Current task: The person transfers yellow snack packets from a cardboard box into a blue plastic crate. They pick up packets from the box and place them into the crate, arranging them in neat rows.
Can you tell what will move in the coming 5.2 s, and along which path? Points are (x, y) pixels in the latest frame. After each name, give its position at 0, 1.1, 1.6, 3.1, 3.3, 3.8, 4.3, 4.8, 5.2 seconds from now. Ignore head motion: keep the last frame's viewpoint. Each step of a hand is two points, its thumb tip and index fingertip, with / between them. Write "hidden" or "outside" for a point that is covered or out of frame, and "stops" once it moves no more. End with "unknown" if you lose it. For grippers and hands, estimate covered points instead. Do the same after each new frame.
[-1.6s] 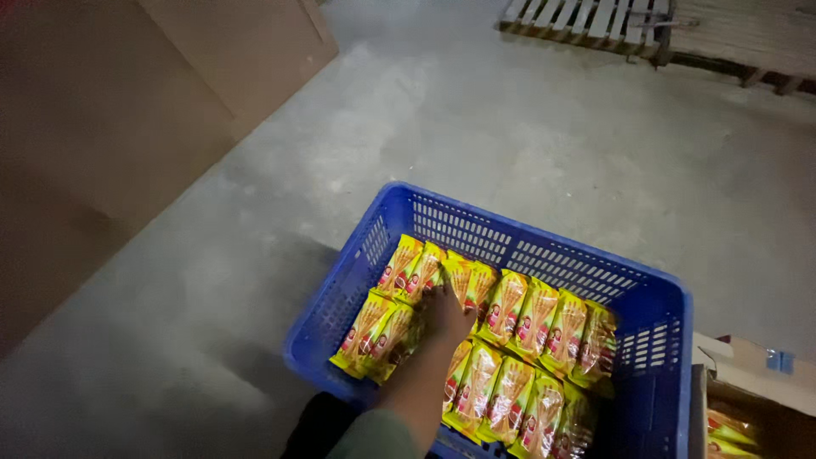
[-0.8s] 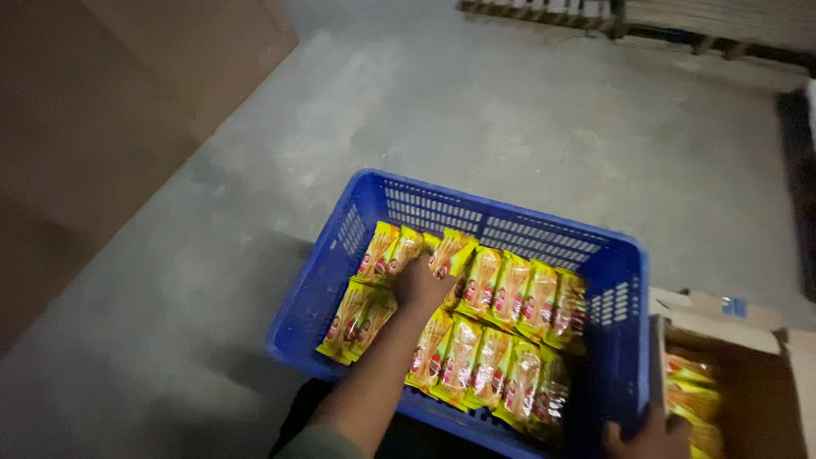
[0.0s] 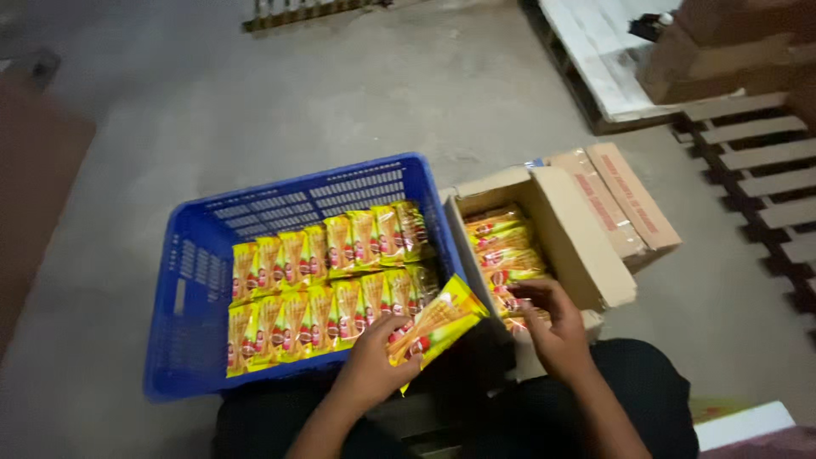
yellow snack packet: (436, 326) (534, 301) (523, 306) (516, 318) (522, 325) (517, 312) (526, 314) stops
left hand: (417, 355)/(412, 327) (490, 333)/(492, 304) (490, 322)/(492, 304) (495, 316)/(491, 306) (494, 318)/(492, 304) (494, 316)/(492, 303) (491, 317)/(487, 305) (429, 309)/(432, 313) (325, 310)/(314, 295)
right hand: (519, 306)/(513, 290) (559, 296)/(556, 286) (544, 309)/(537, 305) (524, 325)/(521, 319) (543, 320)/(547, 318) (507, 311)/(538, 290) (545, 283)/(558, 284) (516, 333)/(521, 316) (456, 290)/(472, 276)

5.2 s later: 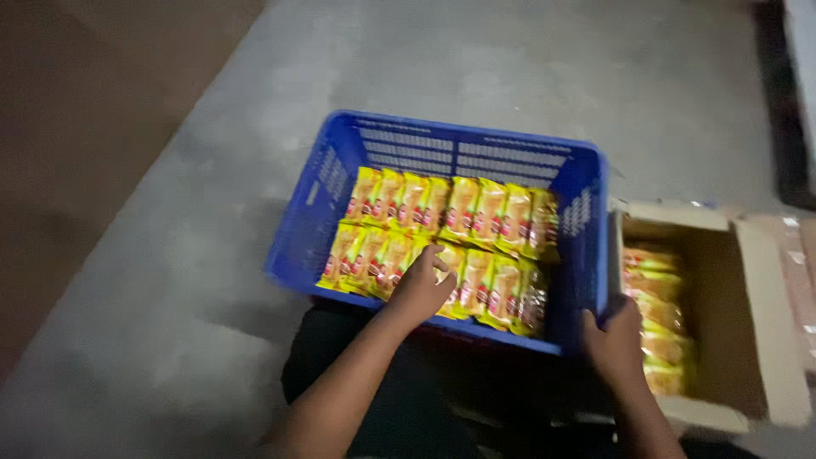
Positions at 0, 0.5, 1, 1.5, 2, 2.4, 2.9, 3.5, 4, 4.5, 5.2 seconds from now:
yellow snack packet: (460, 208) (460, 208) (460, 208) (466, 200) (460, 199) (463, 195) (546, 322) (644, 360) (681, 263) (632, 257) (637, 253)
left hand: (456, 273)/(445, 252) (455, 217)/(449, 212) (473, 226)/(454, 203) (468, 226)/(450, 196) (460, 215)/(445, 198) (454, 219)/(444, 194) (519, 344)/(534, 307) (609, 372)/(613, 316) (600, 392)/(634, 338) (625, 371)/(639, 333) (636, 369)/(640, 332)
right hand: (586, 312)/(610, 304) (581, 313)/(619, 294) (580, 293)/(612, 280) (581, 316)/(621, 298) (583, 314)/(619, 299) (575, 303)/(613, 293) (573, 366)/(572, 305) (680, 406)/(671, 380) (717, 286)/(715, 246) (643, 289)/(654, 244) (620, 248)/(678, 249)

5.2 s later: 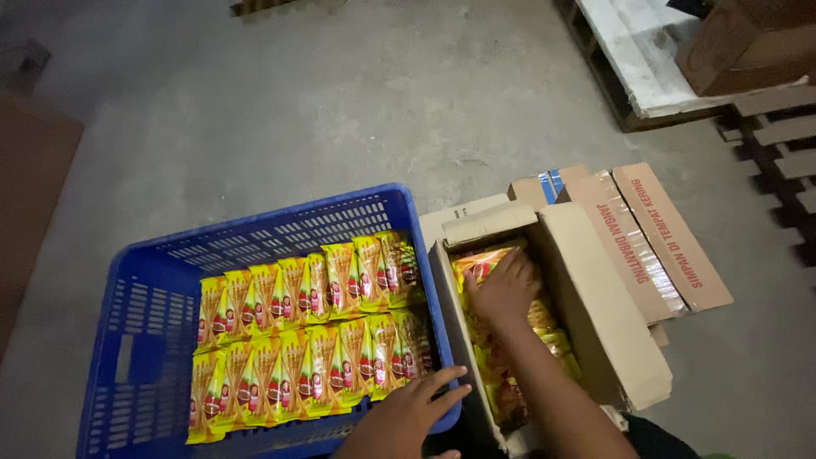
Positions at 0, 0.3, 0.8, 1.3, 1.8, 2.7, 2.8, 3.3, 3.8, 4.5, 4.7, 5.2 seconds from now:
yellow snack packet: (340, 278) (340, 278) (340, 278) (340, 278) (340, 278) (335, 275) (328, 276) (364, 358) (431, 452) (556, 386) (543, 333) (499, 292)
left hand: (465, 453)/(474, 388) (460, 453)/(472, 388) (452, 441)/(444, 378) (368, 345)/(373, 343) (344, 280)/(339, 277) (344, 297)/(318, 280) (332, 294)/(311, 282) (354, 399)/(347, 360) outside/(419, 434) (482, 453)/(478, 392) (478, 444)/(479, 390) (481, 443)/(482, 391)
right hand: (466, 270)/(517, 248) (464, 269)/(512, 248) (492, 334)/(495, 329) (435, 371)/(477, 365) (433, 375)/(470, 363) (437, 374)/(475, 352) (433, 374)/(470, 359) (437, 375)/(467, 371) outside/(445, 438) (603, 407)/(591, 383) (576, 345)/(568, 335) (528, 306)/(518, 292)

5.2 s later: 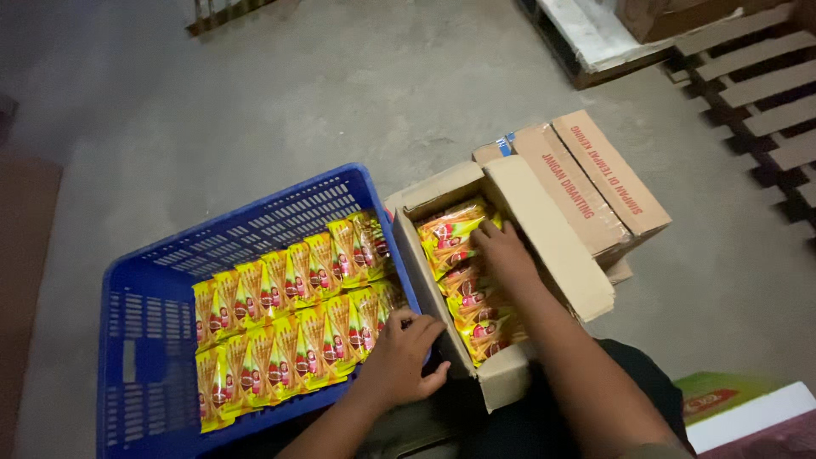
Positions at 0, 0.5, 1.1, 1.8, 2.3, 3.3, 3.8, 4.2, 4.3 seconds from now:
left hand: (449, 367)/(445, 324) (451, 369)/(446, 325) (451, 367)/(445, 322) (450, 368)/(445, 326) (368, 320)/(372, 318) (350, 265)/(345, 255) (348, 273)/(340, 256) (350, 268)/(327, 260) (345, 268)/(322, 259)
right hand: (487, 252)/(476, 241) (438, 254)/(488, 225) (435, 256)/(485, 227) (476, 268)/(502, 244) (442, 320)/(449, 301) (398, 309)/(427, 279) (401, 305)/(428, 283) stops

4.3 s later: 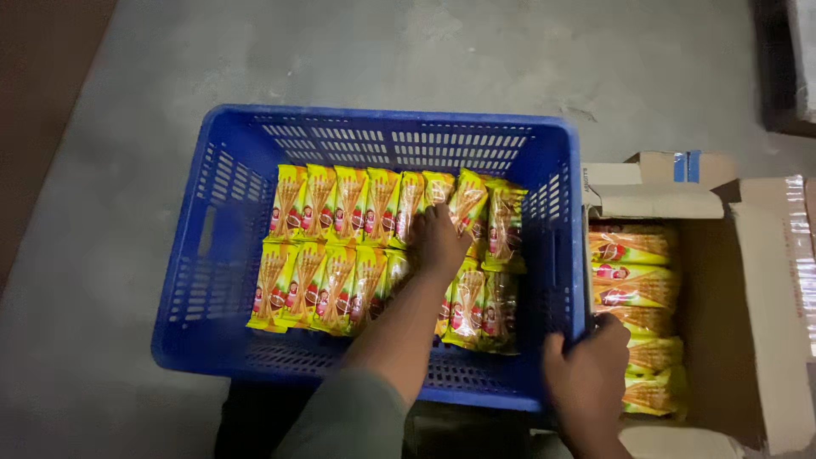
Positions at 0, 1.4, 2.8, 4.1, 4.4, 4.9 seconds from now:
yellow snack packet: (465, 204) (566, 457) (632, 325) (625, 317) (628, 317) (635, 321)
left hand: (467, 233)/(445, 210) outside (598, 456)/(616, 395) (590, 458)/(619, 403) (590, 423)/(604, 397) (457, 326)/(463, 312)
right hand: (558, 333)/(595, 324) outside/(584, 435) (651, 328)/(666, 307) (596, 317)/(673, 316) (622, 333)/(655, 323) (579, 347)/(589, 343)

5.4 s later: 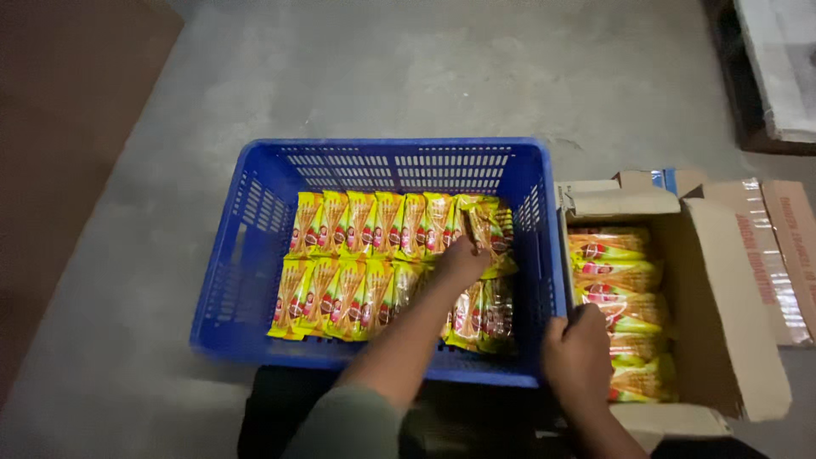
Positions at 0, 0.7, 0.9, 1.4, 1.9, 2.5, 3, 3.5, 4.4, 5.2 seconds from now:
yellow snack packet: (483, 235) (487, 236) (484, 237) (463, 285) (530, 380) (639, 379) (621, 338) (626, 340) (618, 333) (619, 347)
left hand: (489, 250)/(477, 257) (471, 262)/(460, 232) (479, 259)/(457, 237) (455, 310)/(441, 289) (522, 423)/(534, 386) (595, 437)/(587, 383) (573, 424)/(583, 371) (578, 422)/(588, 372) (582, 421)/(591, 369) (575, 429)/(586, 381)
right hand: (563, 317)/(573, 323) (563, 315)/(572, 321) (562, 313)/(570, 319) (560, 320)/(571, 326) (568, 433)/(555, 362) (689, 451)/(701, 414) (663, 367)/(653, 344) (612, 361)/(684, 342) (586, 332)/(663, 337) (656, 355)/(667, 347)

